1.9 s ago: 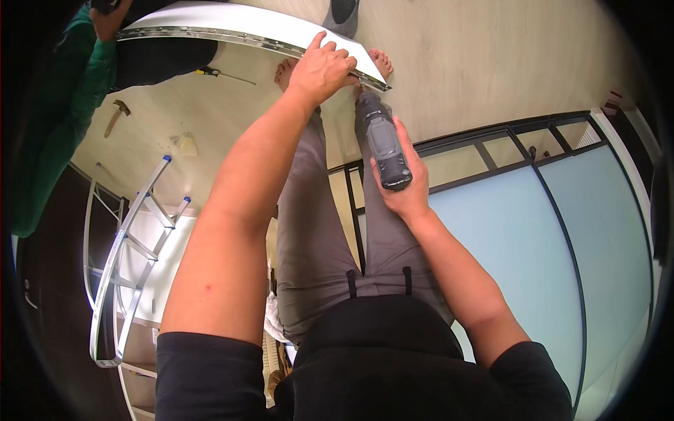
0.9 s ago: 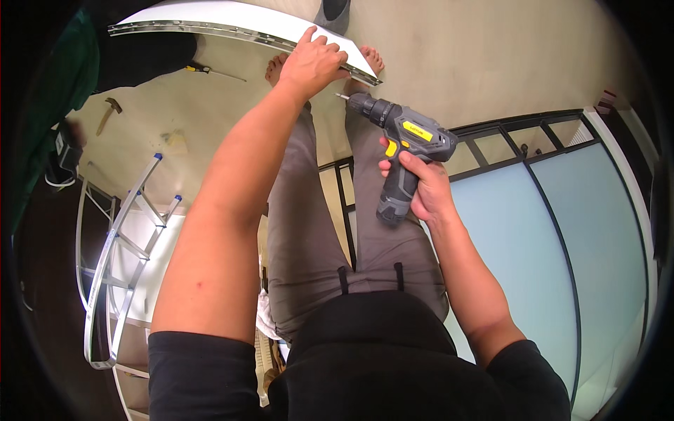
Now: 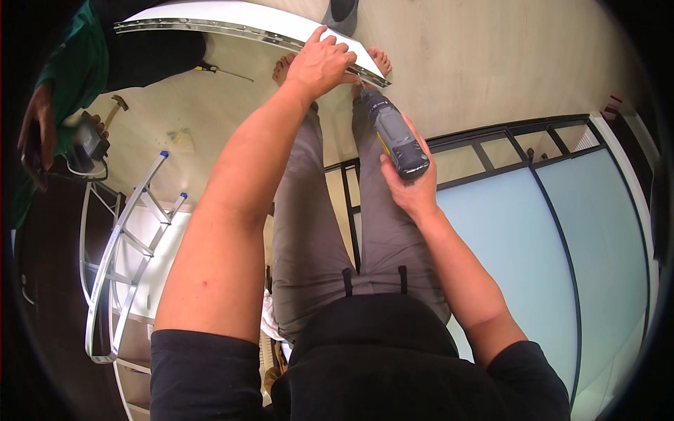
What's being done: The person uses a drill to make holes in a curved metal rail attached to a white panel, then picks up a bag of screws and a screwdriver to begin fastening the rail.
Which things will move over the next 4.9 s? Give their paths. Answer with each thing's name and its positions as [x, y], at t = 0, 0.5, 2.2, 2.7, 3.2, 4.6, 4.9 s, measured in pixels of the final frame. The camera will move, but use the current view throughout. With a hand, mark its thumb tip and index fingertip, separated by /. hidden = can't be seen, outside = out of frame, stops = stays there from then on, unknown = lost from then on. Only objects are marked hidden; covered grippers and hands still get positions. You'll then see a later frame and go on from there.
right hand: [386, 160]/[405, 113] [385, 155]/[403, 108] [388, 157]/[403, 110] [388, 154]/[405, 107] [388, 155]/[404, 109] [378, 148]/[401, 110] [379, 146]/[402, 107]

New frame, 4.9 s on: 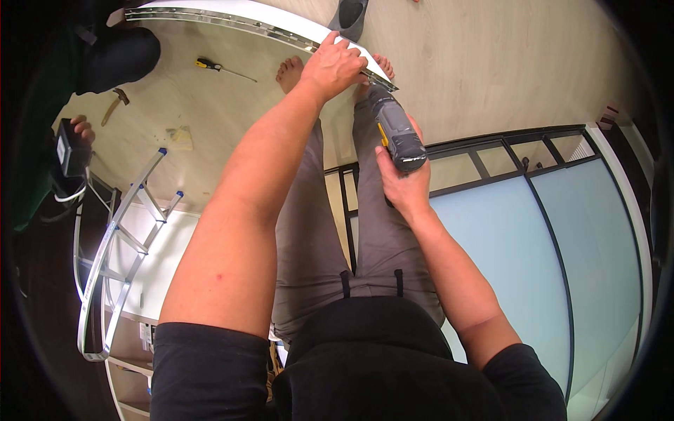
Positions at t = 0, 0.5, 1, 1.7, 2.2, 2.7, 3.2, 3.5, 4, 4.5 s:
gray and yellow cordless drill: [397, 133] [393, 135] [395, 132] [393, 130] [393, 130] [396, 125] [392, 126] [395, 126] [396, 121] [401, 119]
left hand: [361, 79]/[357, 65] [353, 73]/[355, 67] [354, 68]/[355, 67] [352, 67]/[353, 66] [355, 67]/[356, 65] [356, 67]/[357, 63] [352, 69]/[353, 68] [354, 66]/[355, 65] [360, 67]/[360, 61] [363, 60]/[362, 60]
right hand: [381, 150]/[405, 113] [379, 154]/[406, 113] [380, 154]/[409, 112] [379, 151]/[406, 108] [382, 150]/[408, 108] [385, 147]/[409, 104] [383, 148]/[405, 105] [385, 146]/[406, 103] [390, 144]/[409, 100] [396, 142]/[415, 97]

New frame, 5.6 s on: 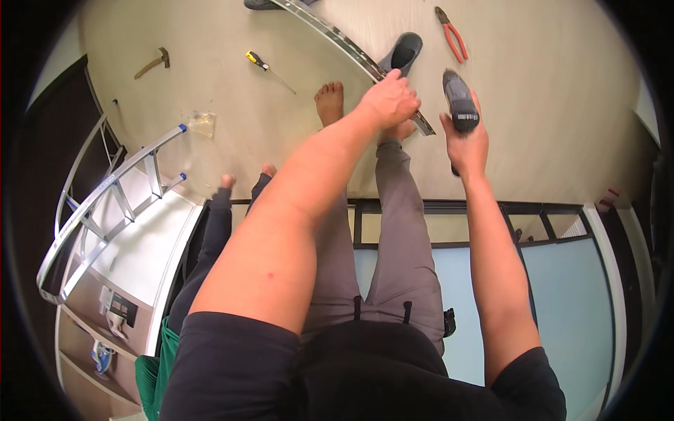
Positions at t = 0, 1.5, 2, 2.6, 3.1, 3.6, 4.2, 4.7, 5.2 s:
gray and yellow cordless drill: [460, 105] [445, 112] [421, 82] [430, 92] [464, 106] [435, 117] [396, 103] [446, 123] [424, 128]
white panel with metal rail: [353, 51] [361, 53] [368, 55] [353, 42] [395, 27] [364, 21] [310, 31] [340, 54] [345, 61]
left hand: [410, 113]/[406, 106] [362, 60]/[359, 54] [355, 60]/[361, 49] [275, 131]/[269, 135] [217, 103]/[214, 100] [217, 104]/[215, 105] [351, 89]/[348, 108] [352, 83]/[336, 100] [342, 84]/[328, 98]
right hand: [440, 116]/[470, 91] [426, 125]/[445, 95] [407, 103]/[419, 65] [416, 111]/[417, 80] [444, 128]/[447, 95] [416, 133]/[423, 92] [389, 125]/[405, 87] [423, 133]/[448, 109] [403, 144]/[428, 115]

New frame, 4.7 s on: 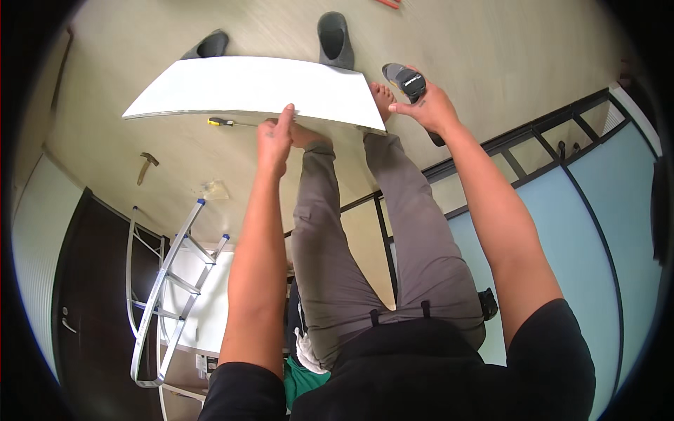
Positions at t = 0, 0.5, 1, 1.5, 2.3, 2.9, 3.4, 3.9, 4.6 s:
gray and yellow cordless drill: [408, 84] [391, 101] [391, 101] [390, 100] [414, 100] [408, 99] [400, 104] stops
white panel with metal rail: [263, 88] [272, 91] [270, 91] [248, 91] [258, 81] [275, 81] [286, 84] [288, 86] [281, 86]
left hand: [291, 107]/[289, 128] [285, 111]/[281, 132] [286, 110]/[281, 130] [273, 105]/[277, 130] [200, 95]/[216, 109] [316, 104]/[313, 125] [366, 128]/[358, 147] [364, 124]/[359, 147] [368, 124]/[363, 144]
right hand: [388, 110]/[402, 68] [376, 131]/[388, 85] [373, 131]/[388, 85] [377, 128]/[388, 89] [398, 122]/[409, 95] [388, 119]/[394, 104] [381, 127]/[390, 102] [383, 127]/[392, 102] [382, 123]/[392, 94]

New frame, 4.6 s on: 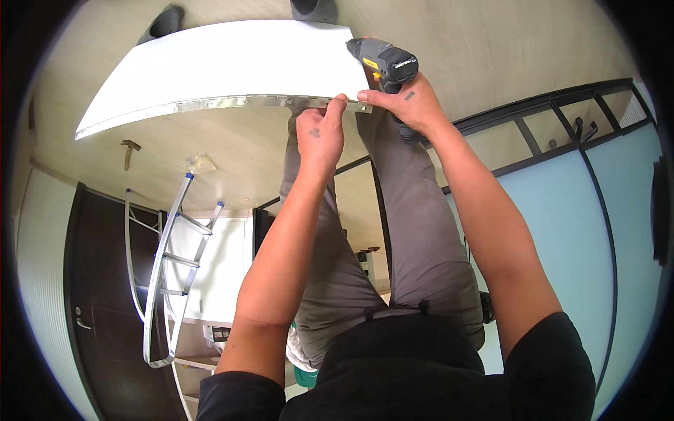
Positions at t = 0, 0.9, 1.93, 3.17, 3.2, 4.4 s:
gray and yellow cordless drill: [388, 65] [388, 64] [382, 64] [382, 53] [381, 52] [471, 117]
white panel with metal rail: [226, 65] [221, 64] [213, 66] [206, 54] stops
left hand: [341, 97]/[336, 123] [341, 84]/[335, 123] [343, 87]/[344, 101] [294, 100]/[273, 89] [286, 93]/[265, 82] [301, 73]/[292, 54]
right hand: [361, 95]/[376, 55] [365, 88]/[373, 80] [367, 91]/[370, 81] [355, 80]/[369, 60] [355, 82]/[369, 62] [452, 127]/[454, 116]

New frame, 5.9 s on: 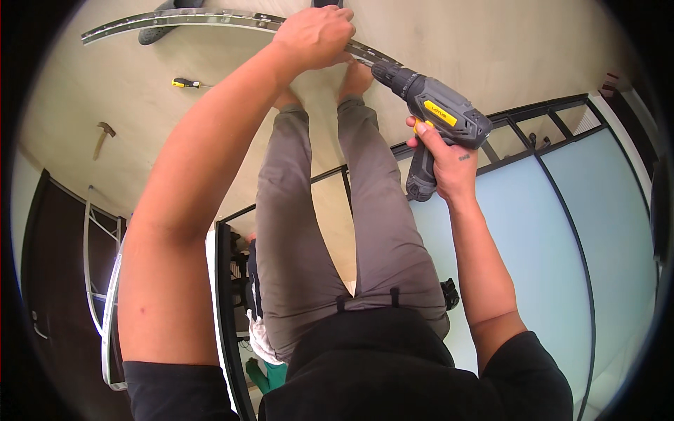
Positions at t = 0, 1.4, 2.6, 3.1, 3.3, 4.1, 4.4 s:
gray and yellow cordless drill: [440, 112] [433, 103] [408, 94] [413, 90] [415, 88] stops
right hand: [420, 123]/[420, 110] [413, 118]/[417, 109] [415, 119]/[408, 66] stops

